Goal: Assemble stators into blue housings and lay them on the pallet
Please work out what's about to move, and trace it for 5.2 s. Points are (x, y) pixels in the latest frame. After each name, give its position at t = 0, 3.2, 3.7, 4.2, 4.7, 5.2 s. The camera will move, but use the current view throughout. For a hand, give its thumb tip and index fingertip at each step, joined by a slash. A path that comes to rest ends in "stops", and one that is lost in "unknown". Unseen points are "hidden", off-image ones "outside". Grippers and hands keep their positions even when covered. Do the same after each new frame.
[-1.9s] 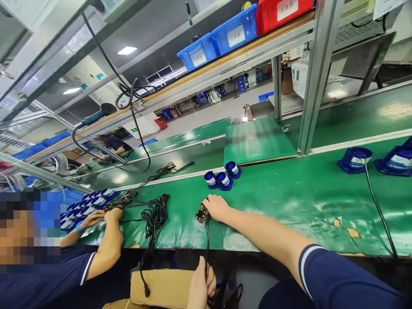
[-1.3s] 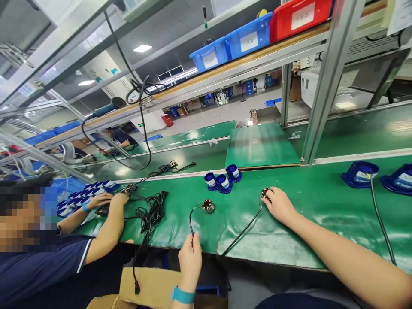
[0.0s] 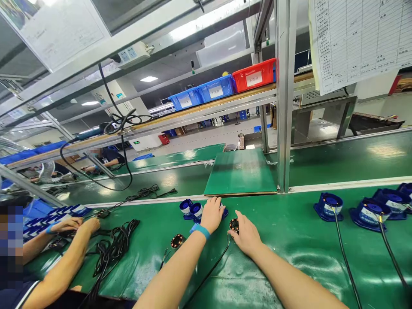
copper-wound stator with black cord: (234, 226) hidden (252, 223) (280, 218) (310, 214) (310, 214)
copper-wound stator with black cord: (177, 242) (177, 242) (177, 242) (177, 242) (174, 261) (211, 247)
blue housing: (222, 211) hidden (252, 227) (279, 223) (307, 220) (307, 220)

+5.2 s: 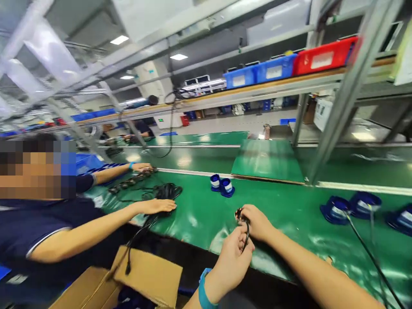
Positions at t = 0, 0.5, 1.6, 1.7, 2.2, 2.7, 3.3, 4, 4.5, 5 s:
copper-wound stator with black cord: (240, 215) (266, 200) (258, 198) (258, 199) (263, 201) (258, 204) (261, 204) (271, 203) (252, 201) (302, 196)
blue housing: (227, 188) (235, 185) (253, 201) (253, 201) (258, 203) (257, 205) (259, 205) (267, 208) (250, 203) (300, 201)
left hand: (255, 246)/(255, 237) (244, 188)/(241, 185) (259, 205)/(253, 191) (260, 205)/(253, 191) (262, 207)/(256, 192) (265, 205)/(258, 191) (239, 255)/(241, 263) (264, 275)/(267, 296) unknown
right hand: (243, 223)/(241, 221) (266, 199)/(268, 199) (255, 201)/(255, 194) (255, 201)/(256, 195) (258, 203)/(258, 200) (263, 204)/(259, 196) (253, 207)/(258, 200) (261, 206)/(265, 198) (256, 208)/(259, 197) (301, 196)/(300, 190)

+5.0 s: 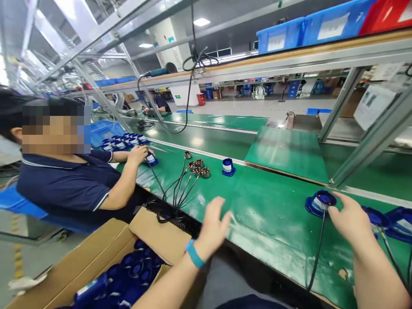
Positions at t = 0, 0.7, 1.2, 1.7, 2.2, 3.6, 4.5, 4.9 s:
copper-wound stator with black cord: (205, 173) (189, 181) (185, 191) (234, 180) (245, 177) (225, 196) (235, 211) (256, 218)
blue housing: (228, 167) (228, 167) (228, 167) (228, 167) (231, 167) (230, 199) (236, 213) (252, 222)
left hand: (228, 217)/(224, 202) (181, 205)/(186, 205) (181, 208)/(190, 204) (217, 205)/(221, 206) (236, 170)/(230, 163) (232, 204)/(229, 195) (243, 218)/(239, 205) (258, 233)/(253, 215)
right hand: (328, 200)/(327, 192) (197, 197)/(193, 182) (194, 196)/(195, 193) (233, 184)/(233, 184) (242, 181)/(243, 181) (225, 198)/(230, 190) (237, 217)/(240, 206) (252, 231)/(258, 217)

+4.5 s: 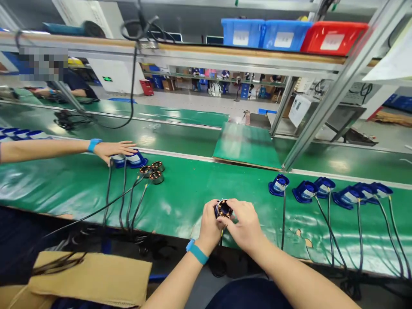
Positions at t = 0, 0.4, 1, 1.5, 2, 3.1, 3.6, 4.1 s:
copper-wound stator with black cord: (224, 209) (233, 222) (236, 221) (237, 220) (237, 222) (230, 214) (247, 209) (240, 212)
blue housing: (218, 211) (233, 217) (235, 218) (239, 218) (238, 221) (235, 216) (237, 220) (240, 221)
left hand: (226, 214)/(219, 202) (242, 224)/(234, 208) (245, 221)/(237, 209) (244, 222)/(237, 209) (245, 225)/(237, 208) (236, 229)/(227, 212) (247, 228)/(241, 213) (258, 229)/(250, 211)
right hand: (221, 216)/(224, 203) (239, 224)/(243, 209) (242, 218)/(243, 212) (239, 217)/(245, 214) (244, 224)/(241, 208) (239, 220)/(238, 215) (279, 208)/(271, 201) (265, 205)/(256, 201)

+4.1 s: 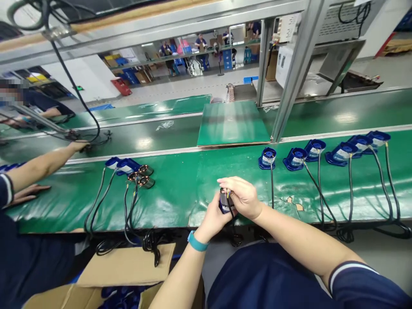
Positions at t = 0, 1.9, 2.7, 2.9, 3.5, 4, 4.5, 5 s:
copper-wound stator with black cord: (225, 197) hidden hidden (247, 169) (247, 169) (247, 169) (247, 169) (248, 165)
blue housing: (224, 206) hidden (249, 174) stops
blue housing: hidden hidden hidden hidden hidden outside (156, 232) (196, 163)
pair of blue housings: hidden hidden hidden hidden hidden outside (141, 231) (185, 158)
left hand: (237, 211)/(230, 195) (232, 295)/(232, 277) outside/(122, 304) outside/(124, 304) outside/(118, 307) outside unknown

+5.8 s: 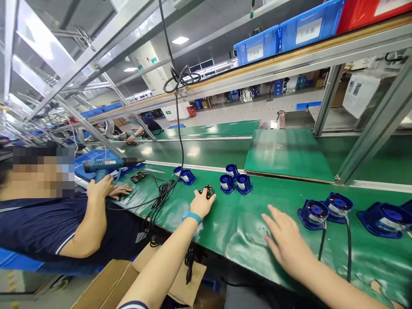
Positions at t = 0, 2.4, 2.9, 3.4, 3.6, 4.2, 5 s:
blue housing: (243, 185) (243, 185) (243, 185) (245, 184) (252, 187) (266, 212) (271, 221)
copper-wound stator with black cord: (208, 191) hidden hidden (283, 219) (284, 219) (289, 211) (270, 222)
left hand: (214, 195)/(207, 190) (208, 283)/(207, 288) (212, 274)/(214, 273) (247, 188)/(251, 175) (260, 187)/(261, 177) (279, 221)/(266, 203) (269, 290)/(266, 271)

